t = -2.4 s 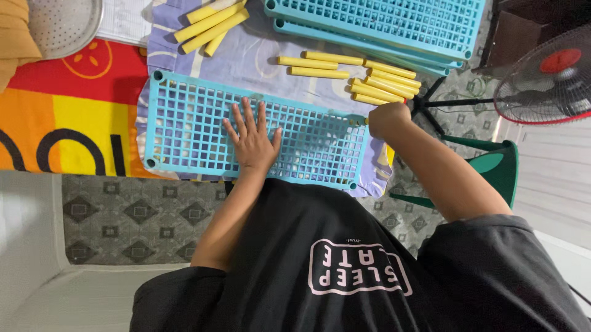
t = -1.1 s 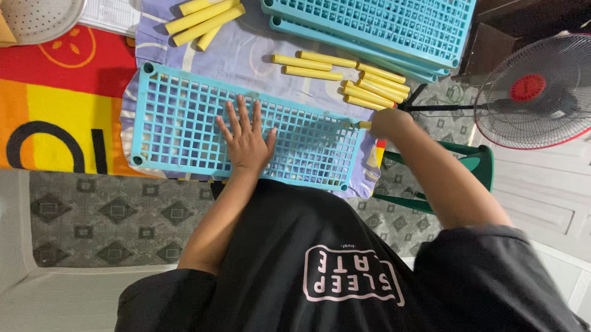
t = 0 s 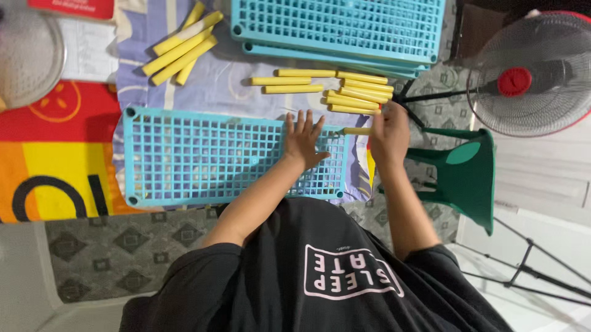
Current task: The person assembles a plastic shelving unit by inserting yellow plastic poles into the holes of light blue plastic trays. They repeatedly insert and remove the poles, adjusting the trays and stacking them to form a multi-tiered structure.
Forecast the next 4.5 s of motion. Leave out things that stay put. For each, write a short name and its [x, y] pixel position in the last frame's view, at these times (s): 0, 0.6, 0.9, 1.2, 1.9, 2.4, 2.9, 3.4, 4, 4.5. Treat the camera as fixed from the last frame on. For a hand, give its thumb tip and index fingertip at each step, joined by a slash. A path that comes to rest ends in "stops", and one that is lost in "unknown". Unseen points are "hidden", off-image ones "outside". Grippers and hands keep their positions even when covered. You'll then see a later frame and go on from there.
light blue plastic tray: [235, 157] [235, 157] [235, 157] [235, 157] [235, 157] [235, 157] [235, 157] [235, 157] [247, 158] [244, 167]
yellow plastic pole: [358, 131] [379, 138] [379, 138] [352, 122] [366, 131] [353, 118] [344, 126] [359, 119] [361, 114] [361, 114]
left hand: [329, 155]/[323, 116] [332, 174]/[333, 154] [335, 135]/[351, 126] [325, 122]/[326, 116] [342, 128]/[353, 122] [345, 139]/[343, 130] [350, 139]/[349, 129] [362, 117]/[357, 111] [308, 136]/[317, 116] [251, 181]/[234, 152]
right hand: [372, 119]/[382, 109] [315, 175]/[338, 157] [321, 169]/[341, 151] [323, 173]/[345, 155] [330, 175]/[353, 156] [330, 175]/[351, 158] [331, 177]/[351, 160] [330, 179]/[352, 162] [330, 183]/[353, 165] [327, 180]/[349, 161]

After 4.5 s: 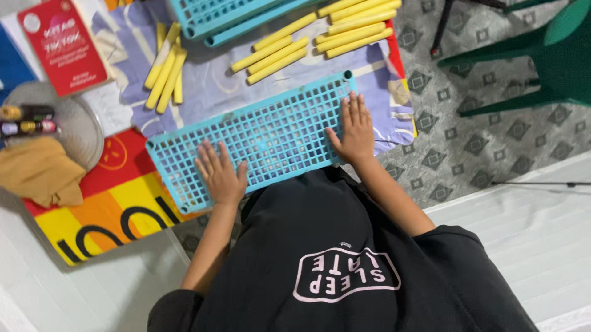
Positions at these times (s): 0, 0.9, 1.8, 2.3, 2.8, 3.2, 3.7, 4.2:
light blue plastic tray: [260, 143] [275, 127] [265, 118] [250, 122] [229, 121] [228, 123] [232, 121] [227, 123]
short yellow plastic foot: hidden hidden [384, 109] [385, 111] [372, 98] [370, 100] [375, 111] [393, 141]
left hand: [246, 159]/[218, 139] [167, 193]/[165, 186] [125, 187]/[123, 175] [303, 139]/[292, 100] [362, 100]/[355, 78] [364, 98]/[357, 77] [363, 97]/[355, 75] [362, 95]/[351, 75]
right hand: [328, 129]/[347, 97] [367, 125]/[366, 115] [380, 100]/[371, 92] [389, 105]/[371, 110] [366, 98]/[370, 106] [375, 97]/[368, 105] [369, 114]/[380, 117] [383, 138]/[390, 139]

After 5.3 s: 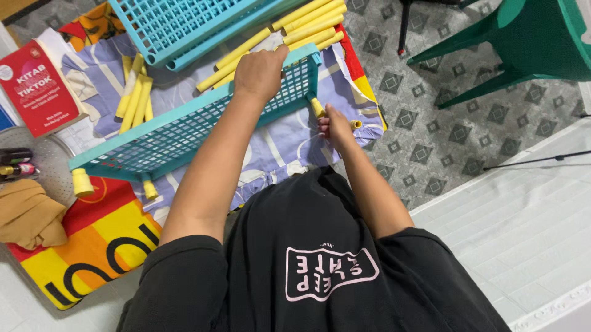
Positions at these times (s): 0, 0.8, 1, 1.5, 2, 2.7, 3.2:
short yellow plastic foot: [317, 108] [317, 102] [316, 104] [316, 107] [335, 109] [334, 81] hidden
left hand: [281, 72]/[280, 61] [280, 65]/[280, 61] [279, 65]/[279, 60] [278, 66]/[279, 61] [278, 67]/[280, 60] [278, 61]/[279, 57] [230, 112]/[214, 87]
right hand: [324, 105]/[320, 113] [312, 108]/[323, 108] [315, 103]/[321, 110] [313, 113]/[324, 108] [328, 111]/[337, 111] [325, 80]/[340, 42] [302, 81]/[295, 37]

